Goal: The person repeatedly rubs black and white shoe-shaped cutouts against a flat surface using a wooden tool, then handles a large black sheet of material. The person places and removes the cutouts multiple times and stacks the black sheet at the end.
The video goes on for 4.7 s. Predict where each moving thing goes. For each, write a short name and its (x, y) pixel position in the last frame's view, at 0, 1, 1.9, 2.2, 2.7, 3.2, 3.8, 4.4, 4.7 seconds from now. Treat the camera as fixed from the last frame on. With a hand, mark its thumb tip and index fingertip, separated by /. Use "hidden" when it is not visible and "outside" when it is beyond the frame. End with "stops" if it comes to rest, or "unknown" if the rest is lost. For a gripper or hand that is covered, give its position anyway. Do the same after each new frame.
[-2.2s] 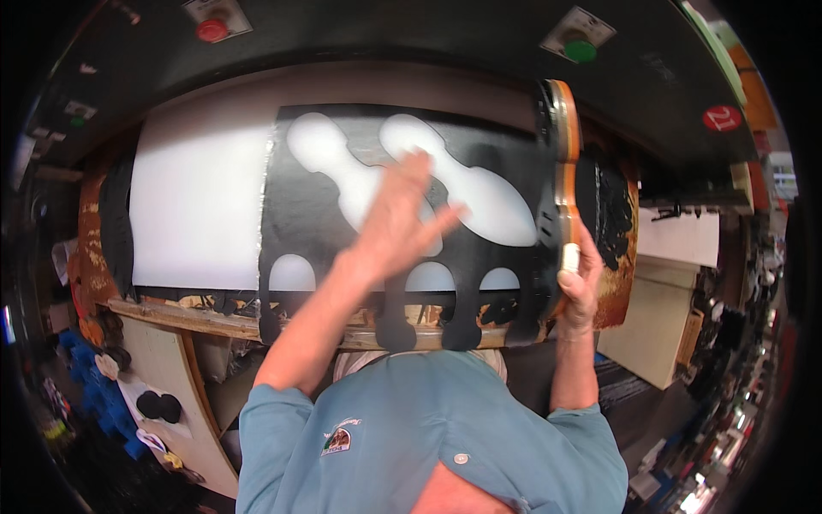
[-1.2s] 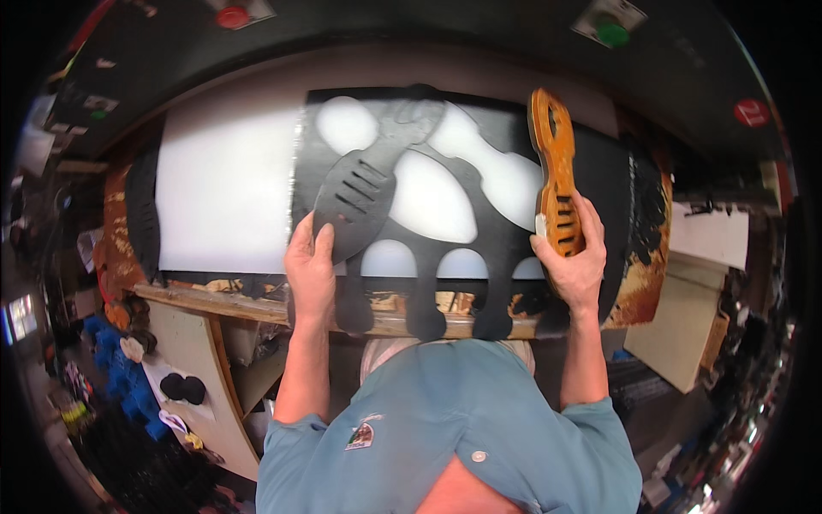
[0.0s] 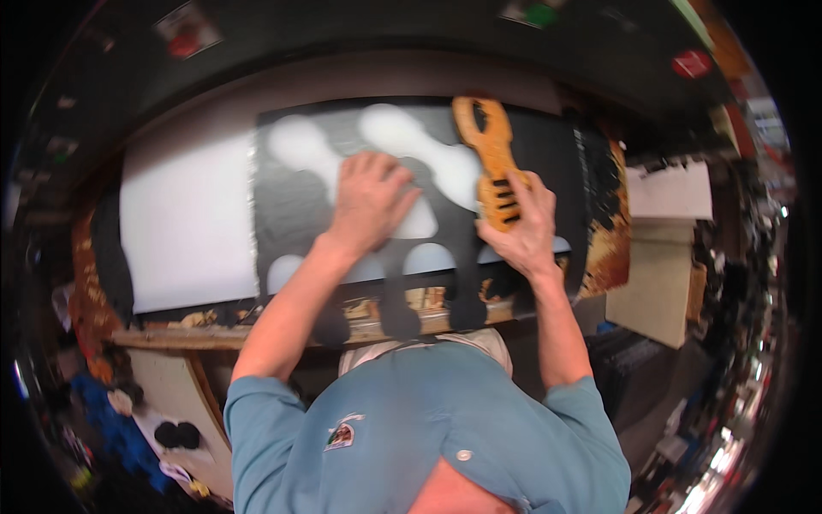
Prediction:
orange sole-shaped cutting die: (495, 164) (484, 170) (486, 176) (476, 175) (475, 179) (473, 184) (469, 184) stops
black sheet with sole-shaped holes: (417, 212) (396, 221) (407, 224) stops
left hand: (411, 194)/(407, 176) (331, 194)/(316, 187) (383, 139)/(401, 107) (371, 133)/(384, 111) (343, 129)/(361, 116) (331, 128)/(347, 116) (362, 151)/(377, 145) (364, 162)/(380, 150) (365, 161)/(376, 145)
right hand: (487, 225)/(510, 176) (502, 243)/(510, 183) (513, 238)/(545, 187) (513, 237)/(539, 186) (516, 232)/(543, 180) (522, 243)/(557, 206) (520, 250)/(565, 214) (523, 258)/(572, 223) (523, 256)/(570, 221)

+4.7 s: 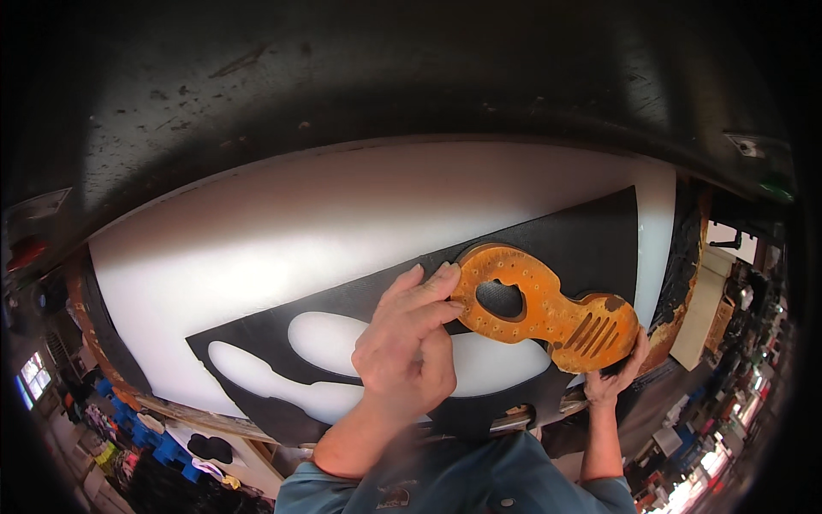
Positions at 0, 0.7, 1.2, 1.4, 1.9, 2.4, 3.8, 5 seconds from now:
orange sole-shaped cutting die: (550, 317) (542, 289) (546, 298) (546, 298) (546, 298) (546, 298) (546, 298) (553, 406)
left hand: (426, 314)/(447, 302) (402, 262)/(427, 245) (339, 337)/(353, 315) (411, 405)/(416, 403) (434, 382)/(430, 390) (443, 375)/(433, 383) (429, 371)/(417, 378) (370, 361)/(341, 342)
right hand: (583, 360)/(640, 329) (576, 330)/(636, 307) (599, 336)/(643, 325) (601, 328)/(638, 316) (642, 377)/(644, 377) (591, 411)/(590, 411) (518, 362)/(522, 358) (528, 458)/(556, 392)

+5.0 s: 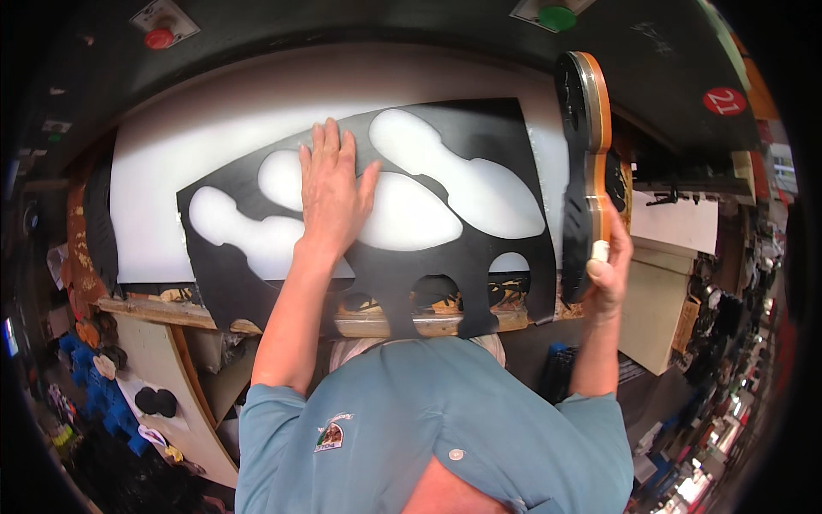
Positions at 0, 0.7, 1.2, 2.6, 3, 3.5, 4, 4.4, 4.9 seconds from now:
orange sole-shaped cutting die: (591, 173) (462, 189) (498, 157) (474, 140) (468, 163) stops
black slotted sole cutout: (574, 180) (435, 219) (291, 162) (94, 209) hidden hidden hidden hidden hidden
pile of black rubber scraps: (616, 180) (616, 180) (616, 180) (616, 180) (570, 168) (575, 187) (555, 191) (565, 196) (585, 208)
left hand: (369, 165)/(345, 131) (381, 248)/(381, 231) (275, 218)/(275, 195) (334, 139)/(325, 109) (337, 141)/(335, 106) (325, 132)/(325, 102) (315, 116)/(310, 89) (539, 275)/(547, 224) (549, 214)/(532, 181)
right hand: (584, 264)/(586, 188) (468, 231)/(458, 181) (483, 221)/(517, 174) (444, 210)/(486, 160) (554, 105)/(570, 95) (531, 153)/(535, 129) (563, 156)/(574, 140) (528, 138)/(525, 123) (526, 171)/(514, 158)

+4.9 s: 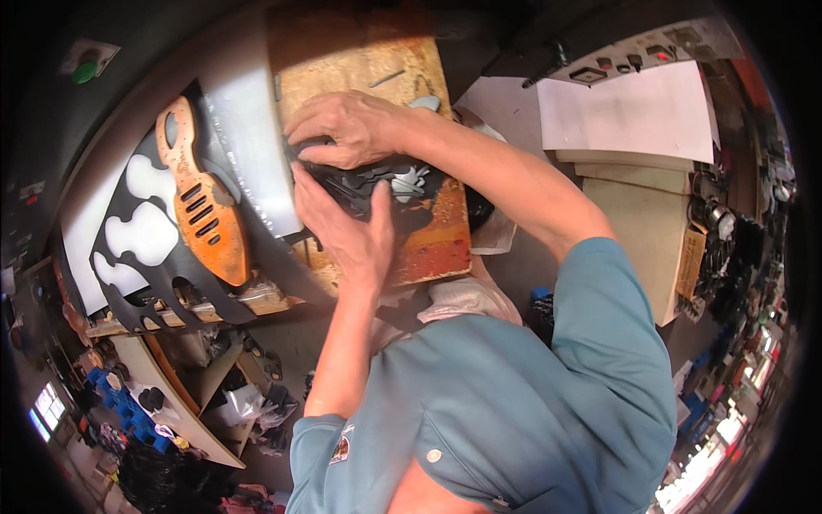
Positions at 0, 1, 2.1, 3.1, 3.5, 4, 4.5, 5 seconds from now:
orange sole-shaped cutting die: (198, 199) (198, 199) (198, 199) (190, 186) (205, 183) (276, 121) (265, 103) (263, 121)
black sheet with sole-shaped holes: (167, 244) (167, 244) (167, 244) (167, 244) (167, 244) (196, 218) (182, 230) (160, 245)
pile of black rubber scraps: (366, 182) (548, 187) (548, 187) hidden hidden hidden hidden hidden
left hand: (384, 190)/(303, 169) (375, 208)/(335, 169) (335, 202)/(334, 151) (183, 206)/(169, 184) (148, 221)/(134, 207) (122, 228)/(108, 221) (113, 235)/(106, 243) (104, 258)/(101, 269)
right hand: (308, 154)/(299, 142) (406, 150)/(403, 130) (513, 231)/(511, 223) (223, 251)/(220, 185) (240, 257)/(249, 177) (303, 198)/(307, 130) (291, 168)/(295, 98) (183, 202)/(182, 164)

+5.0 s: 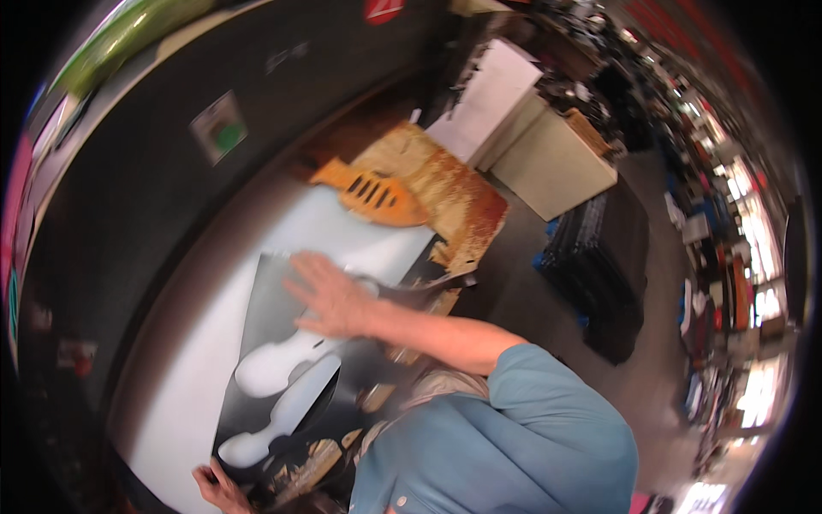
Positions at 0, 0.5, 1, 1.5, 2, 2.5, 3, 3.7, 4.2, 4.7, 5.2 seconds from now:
black sheet with sole-shaped holes: (302, 360) (291, 352) (388, 336) (452, 339) (482, 404) (498, 427) (528, 453) (571, 488) (542, 420) stops
left hand: (207, 457)/(209, 472) (226, 423)/(219, 426) (349, 381)/(333, 383) (452, 353)/(442, 354) (436, 408)/(428, 405) (455, 396)/(445, 400) (586, 419)/(579, 417) (637, 429)/(631, 429) (547, 375)/(541, 369) (525, 328)/(520, 327) (597, 265)/(592, 264)
right hand: (298, 316)/(288, 275) (333, 331)/(339, 287) (484, 329)/(465, 309) (575, 347)/(577, 351) (596, 430)/(601, 424) (600, 467)/(603, 462) outside (669, 506)/(666, 505) (579, 446)/(575, 450) (567, 417)/(563, 418) (622, 330)/(621, 331)

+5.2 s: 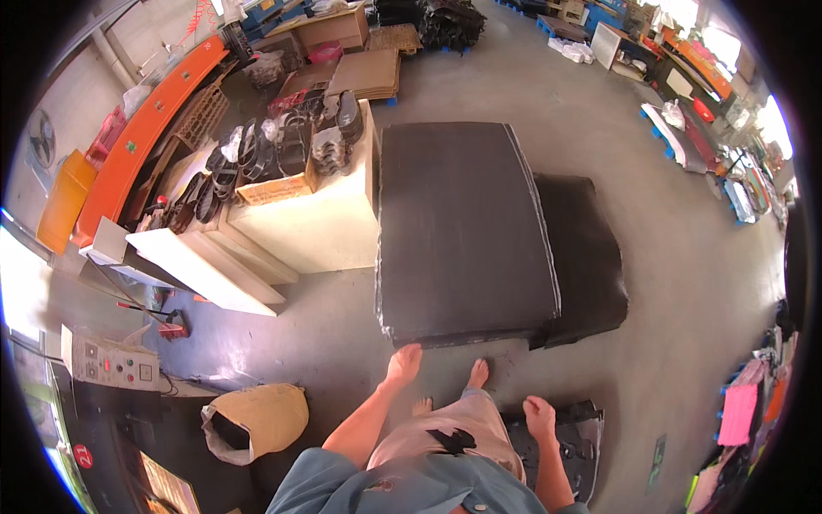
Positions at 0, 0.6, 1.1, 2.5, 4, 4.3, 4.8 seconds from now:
large uncut black sheet: (462, 231) (462, 231) (447, 200) (452, 208) (370, 381) (339, 387) (312, 434)
left hand: (418, 351)/(417, 346) (429, 222)/(410, 208) (443, 222)/(418, 207) (445, 219)/(426, 204) (358, 426)/(359, 422) (353, 455)/(345, 449) (336, 497)/(327, 496)
right hand: (526, 402)/(529, 399) (500, 245)/(510, 229) (464, 151)/(473, 137) (480, 231)/(487, 232) (376, 421)/(387, 376) (324, 370)/(328, 382) (290, 431)/(290, 436)

